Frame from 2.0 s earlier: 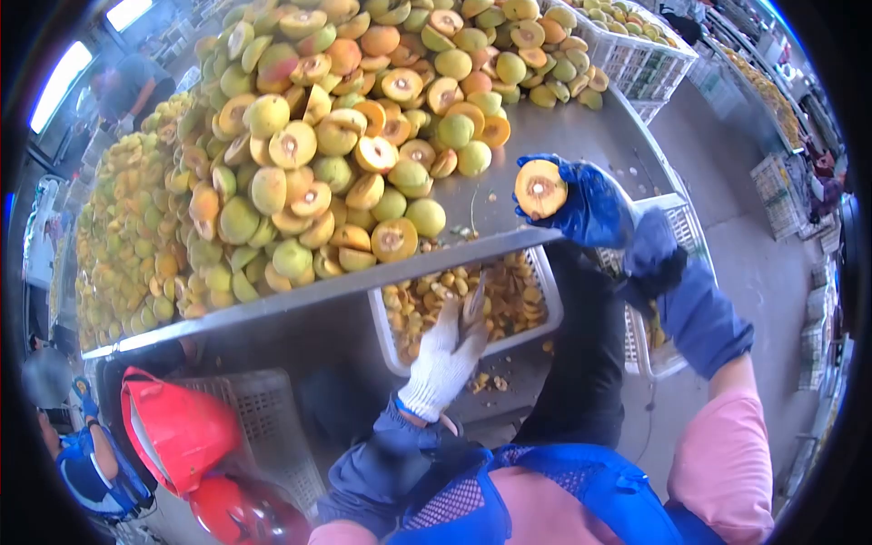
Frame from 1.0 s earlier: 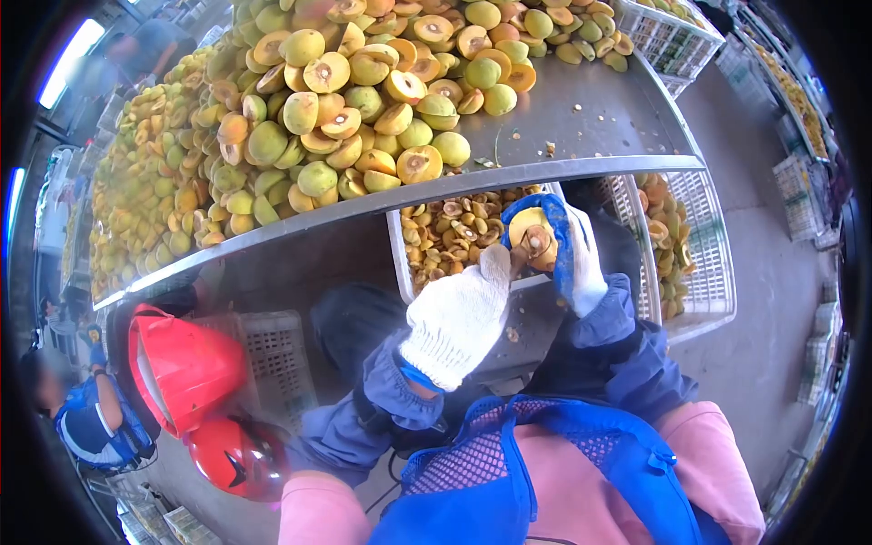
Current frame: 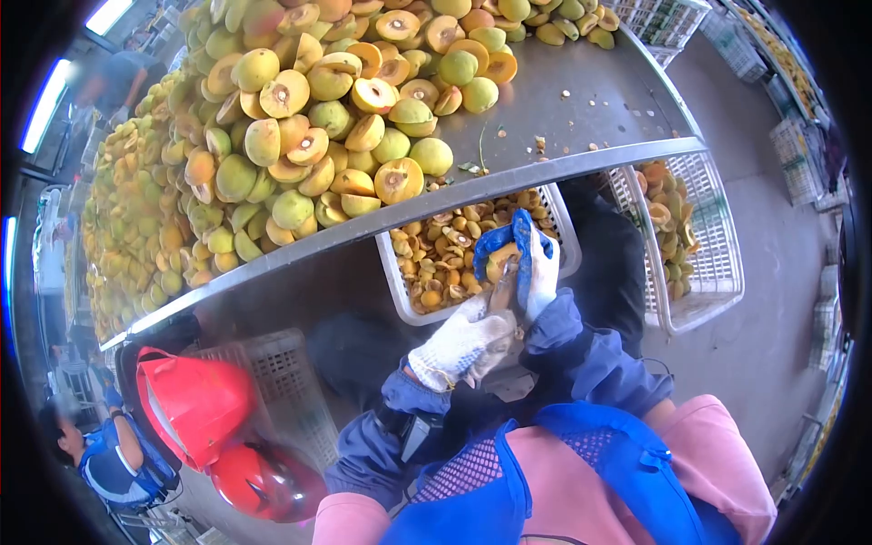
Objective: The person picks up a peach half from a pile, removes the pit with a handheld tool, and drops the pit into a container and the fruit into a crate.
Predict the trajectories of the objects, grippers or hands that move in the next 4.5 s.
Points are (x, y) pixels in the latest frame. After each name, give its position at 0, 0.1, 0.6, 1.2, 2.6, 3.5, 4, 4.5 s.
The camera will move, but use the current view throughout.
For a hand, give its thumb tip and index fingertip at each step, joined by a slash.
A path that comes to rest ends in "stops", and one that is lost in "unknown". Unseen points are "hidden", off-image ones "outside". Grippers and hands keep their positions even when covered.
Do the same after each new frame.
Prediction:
metal pitting tool: (501, 293) (496, 299) (470, 283) (434, 273) (496, 264) (505, 261) (500, 293) (475, 272)
yellow peach half: hidden hidden hidden (436, 179) (510, 233) (506, 223) (502, 255) hidden
left hand: (507, 322)/(512, 310) (493, 325)/(505, 310) (483, 303)/(479, 301) (442, 290)/(434, 282) (470, 302)/(464, 271) (515, 289)/(501, 254) (505, 306)/(509, 295) (487, 302)/(487, 297)
right hand: (522, 215)/(490, 244) (505, 220)/(483, 251) (683, 168)/(689, 148) (439, 192)/(434, 168) (528, 185)/(492, 201) (518, 179)/(486, 201) (517, 206)/(489, 231) (683, 176)/(695, 154)

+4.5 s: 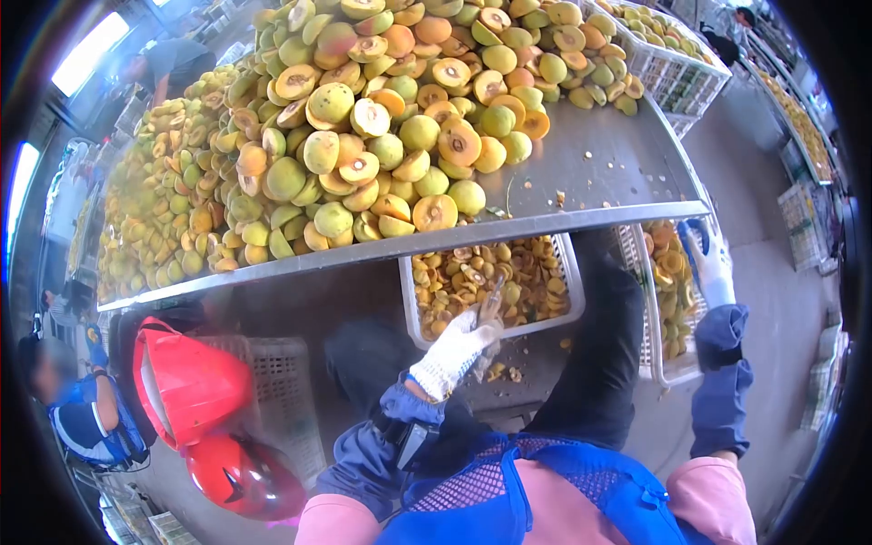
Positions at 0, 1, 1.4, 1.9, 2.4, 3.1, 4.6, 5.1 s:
metal pitting tool: (490, 301) (494, 272) (527, 295) (537, 300) (536, 292) (527, 307) (500, 275) (540, 300)
yellow peach half: (459, 142) (527, 236) (550, 275) (553, 282) (547, 273) (554, 280) hidden hidden
left hand: (498, 328)/(498, 325) (494, 305)/(495, 282) (522, 328)/(506, 293) (523, 339)/(523, 297) (521, 326)/(516, 295) (523, 335)/(524, 314) (513, 289)/(497, 254) (533, 325)/(529, 297)
right hand: (682, 234)/(696, 215) (531, 232)/(517, 200) (532, 274)/(547, 232) (585, 257)/(555, 249) (570, 249)/(550, 241) (579, 261)/(563, 248) (570, 232)/(559, 224) (590, 258)/(559, 252)

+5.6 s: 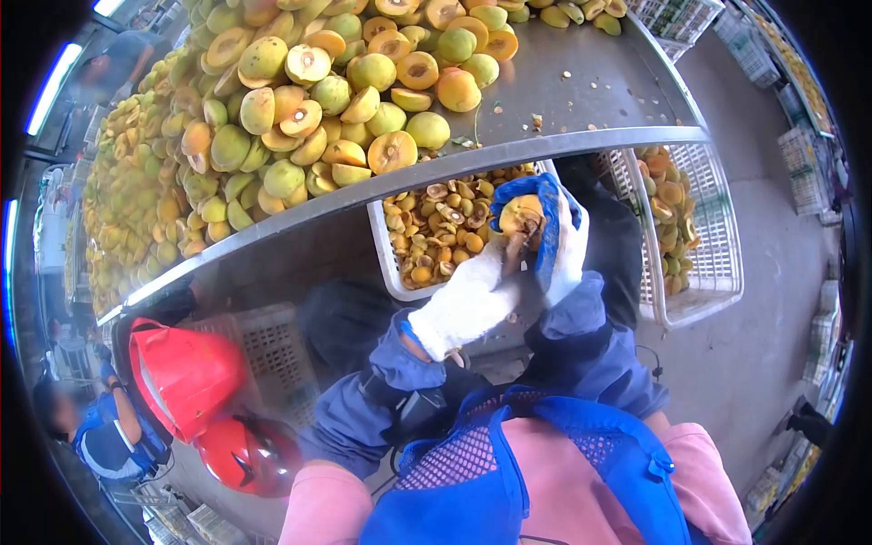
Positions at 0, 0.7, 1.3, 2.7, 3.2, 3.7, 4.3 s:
metal pitting tool: (515, 247) (516, 253) (489, 234) hidden (472, 219) (482, 104) (473, 109)
yellow peach half: (522, 219) (524, 222) (560, 193) hidden hidden hidden hidden
left hand: (521, 282)/(519, 242) (525, 288)/(529, 279) (498, 251)/(494, 257) unknown
right hand: (547, 181)/(514, 191) (540, 166)/(510, 190) (586, 172)/(565, 168) unknown

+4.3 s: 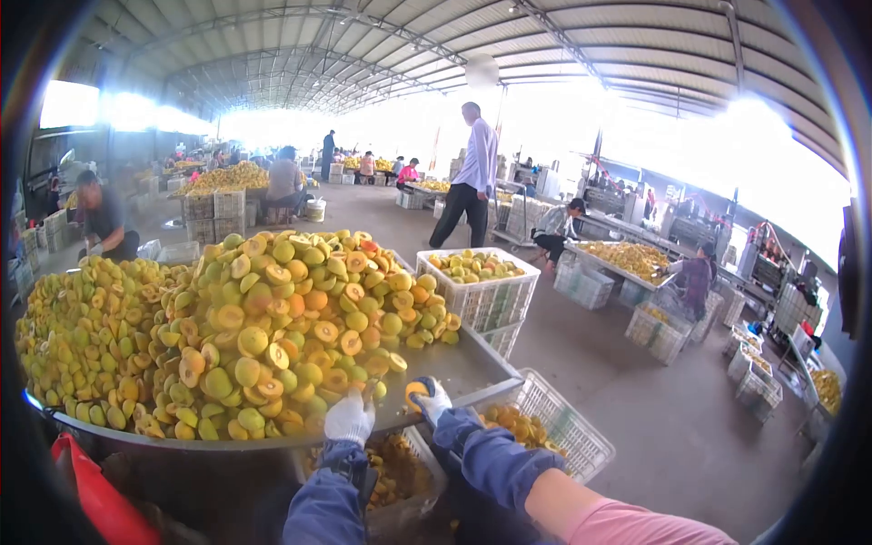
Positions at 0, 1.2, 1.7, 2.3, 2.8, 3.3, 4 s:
metal pitting tool: (368, 395) (365, 393) (374, 429) (392, 448) (405, 459) (399, 467) (404, 479)
orange peach half: (416, 394) (410, 390) (402, 418) (398, 434) (409, 438) (406, 446) (399, 457)
left hand: (372, 399)/(358, 398) (368, 399)/(354, 398) (382, 445)/(368, 427) (388, 470)/(377, 450) (397, 479)/(388, 465) (404, 492)/(395, 470) (410, 502)/(409, 491)
right hand: (411, 393)/(417, 381) (407, 389)/(413, 380) (402, 417)/(400, 400) (398, 430)/(397, 422) (427, 424)/(410, 422) (420, 424)/(400, 430) (409, 434)/(393, 446)

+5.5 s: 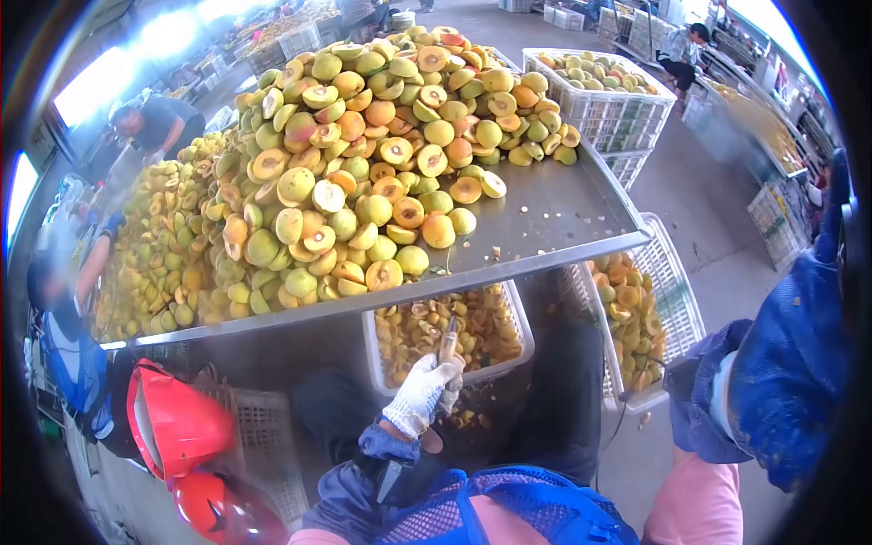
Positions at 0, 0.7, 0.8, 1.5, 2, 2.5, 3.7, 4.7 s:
metal pitting tool: (448, 342) (430, 342) (429, 337) (457, 357) (439, 345) (430, 298) (441, 338) (464, 355)
orange peach half: hidden hidden hidden hidden (399, 141) (459, 254) (463, 319) (471, 324)
left hand: (457, 363)/(458, 365) (440, 355)/(443, 357) (439, 355)/(442, 357) (458, 370)/(459, 368) (441, 360)/(443, 358) (436, 325)/(412, 290) (420, 365)/(418, 339) (469, 374)/(474, 370)
right hand: (748, 278)/(766, 246) (760, 260)/(775, 237) (755, 249)/(770, 226) (399, 133)/(393, 98) (400, 146)/(401, 124) (487, 243)/(454, 233) (462, 318)/(454, 286) (488, 283)/(462, 311)

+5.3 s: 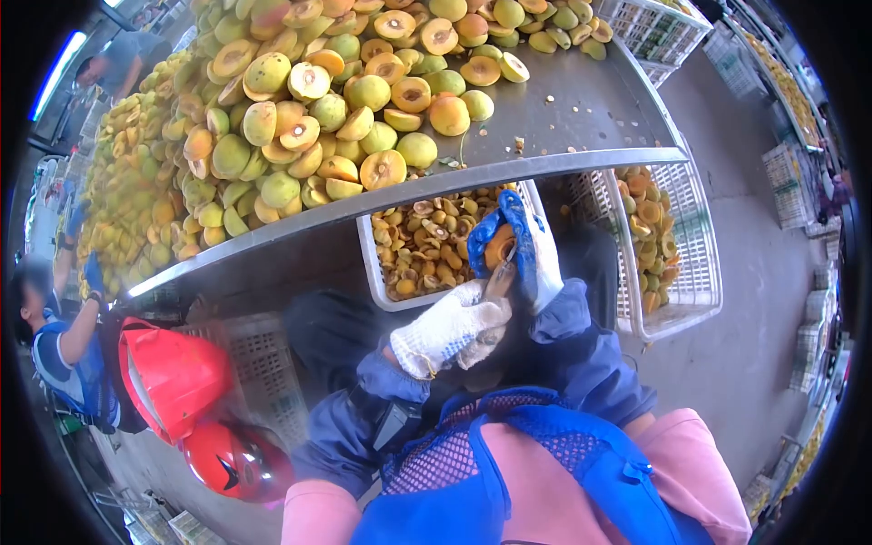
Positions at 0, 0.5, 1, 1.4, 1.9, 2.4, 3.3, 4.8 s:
metal pitting tool: (500, 281) (462, 258) (461, 255) (436, 239) (466, 248) (475, 261) (481, 259) (485, 276)
orange peach half: (500, 247) (579, 220) hidden hidden hidden hidden hidden hidden
blushed orange peach half: (448, 114) (448, 114) (448, 114) (454, 108) (484, 207) (488, 225) (491, 225) (478, 252)
left hand: (509, 310)/(507, 304) (474, 275)/(471, 283) (465, 268)/(470, 271) (446, 266)/(447, 261) (460, 294)/(445, 253) (458, 305)/(445, 267) (477, 313)/(471, 266) (481, 302)/(493, 301)
right hand: (520, 192)/(490, 227) (585, 219)/(575, 195) (500, 133)/(497, 87) (449, 99)/(442, 93) (511, 185)/(470, 178) (513, 186)/(472, 198) (522, 198)/(492, 192) (482, 202)/(466, 234)

